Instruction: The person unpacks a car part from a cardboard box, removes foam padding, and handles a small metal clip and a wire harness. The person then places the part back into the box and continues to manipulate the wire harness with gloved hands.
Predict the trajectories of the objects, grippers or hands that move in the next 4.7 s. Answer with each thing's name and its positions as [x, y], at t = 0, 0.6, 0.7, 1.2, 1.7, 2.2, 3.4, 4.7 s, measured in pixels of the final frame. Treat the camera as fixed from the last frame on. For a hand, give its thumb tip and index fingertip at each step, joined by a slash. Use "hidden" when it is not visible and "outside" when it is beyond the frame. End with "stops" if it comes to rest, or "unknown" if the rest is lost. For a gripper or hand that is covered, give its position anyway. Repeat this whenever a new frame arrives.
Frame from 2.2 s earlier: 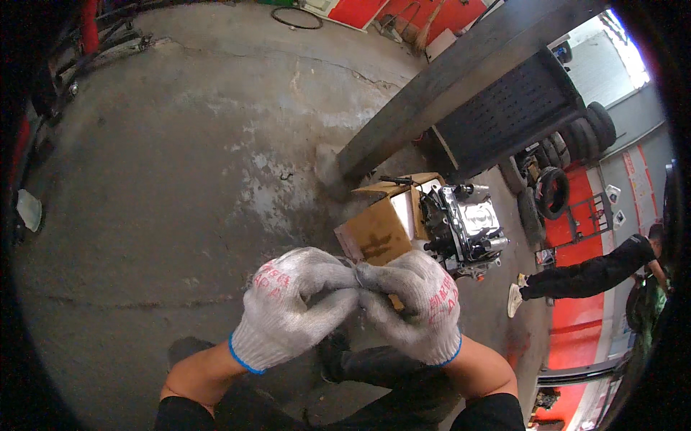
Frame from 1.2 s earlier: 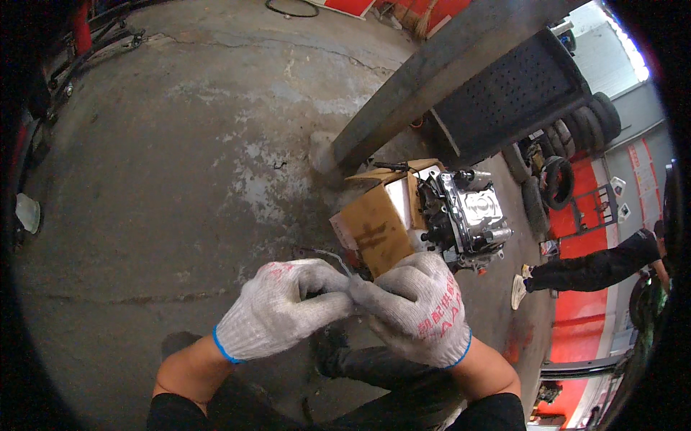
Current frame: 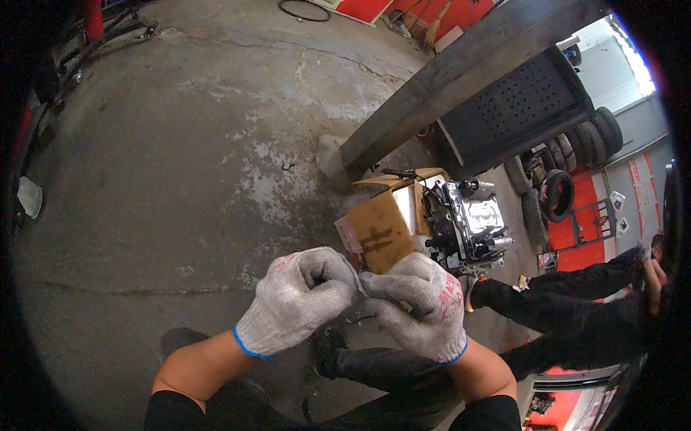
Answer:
thin gray and black wire: [357, 283] [360, 284] [359, 286] [362, 280] [373, 265] [372, 251] [352, 288] [362, 304]
left hand: [344, 291]/[347, 291] [348, 296]/[351, 294] [347, 297]/[349, 296] [336, 281]/[340, 282] [338, 264]/[350, 250] [298, 286]/[343, 262] [340, 307]/[345, 291] [342, 322]/[350, 308]
right hand: [371, 310]/[368, 284] [383, 313]/[360, 293] [381, 316]/[358, 296] [379, 305]/[374, 279] [405, 272]/[389, 264] [443, 230]/[423, 222] [355, 308]/[357, 273] [369, 316]/[363, 294]

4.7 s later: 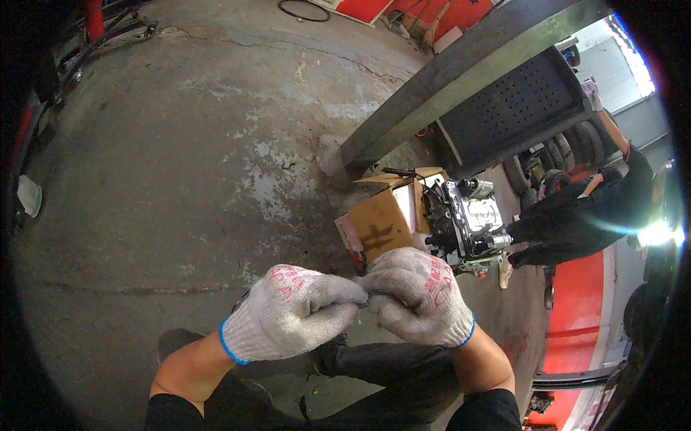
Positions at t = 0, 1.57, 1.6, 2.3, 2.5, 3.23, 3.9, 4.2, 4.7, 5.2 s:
thin gray and black wire: [365, 298] [363, 294] [363, 293] [352, 301] [352, 300] [343, 286] [360, 299] [398, 270] [296, 175] [379, 205]
left hand: [346, 316]/[353, 303] [342, 310]/[348, 297] [341, 310]/[346, 297] [343, 309]/[344, 300] [335, 302]/[342, 294] [330, 292]/[334, 291] [349, 312]/[350, 309] [386, 262]/[394, 268] [221, 198]/[228, 189] [341, 258]/[317, 210]
right hand: [372, 310]/[366, 288] [381, 299]/[387, 277] [385, 293]/[391, 272] [358, 308]/[361, 292] [364, 299]/[355, 290] [348, 292]/[350, 291] [364, 307]/[360, 303] [419, 273]/[401, 265] [369, 175]/[349, 165] [444, 190]/[431, 177]

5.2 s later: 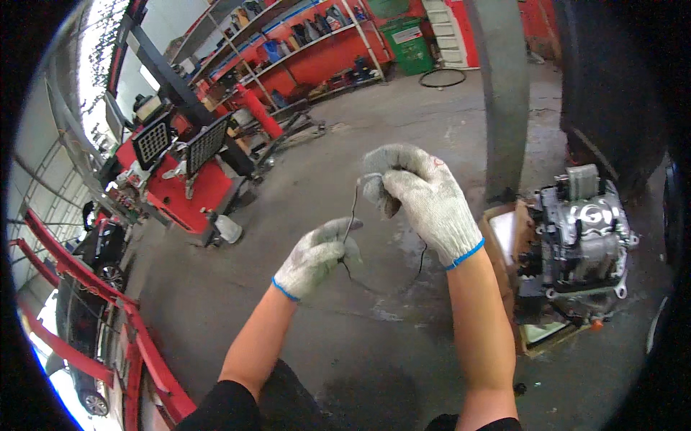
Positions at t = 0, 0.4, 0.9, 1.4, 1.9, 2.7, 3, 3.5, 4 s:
thin gray and black wire: [354, 205] [401, 171] [384, 179] [406, 209] [393, 201] [386, 204] [389, 175] [422, 155] [431, 158]
left hand: [342, 249]/[354, 224] [358, 193]/[395, 182] [347, 205]/[386, 197] [377, 222]/[393, 216] [371, 215]/[390, 215] [352, 206]/[375, 222] [325, 180]/[382, 215] [340, 208]/[385, 199] [344, 242]/[401, 195]
right hand: [389, 177]/[371, 170] [468, 142]/[444, 123] [452, 158]/[422, 131] [435, 154]/[409, 142] [402, 189]/[398, 190] [410, 211]/[383, 195] [440, 162]/[418, 137] [499, 132]/[487, 108] [507, 131]/[499, 108]

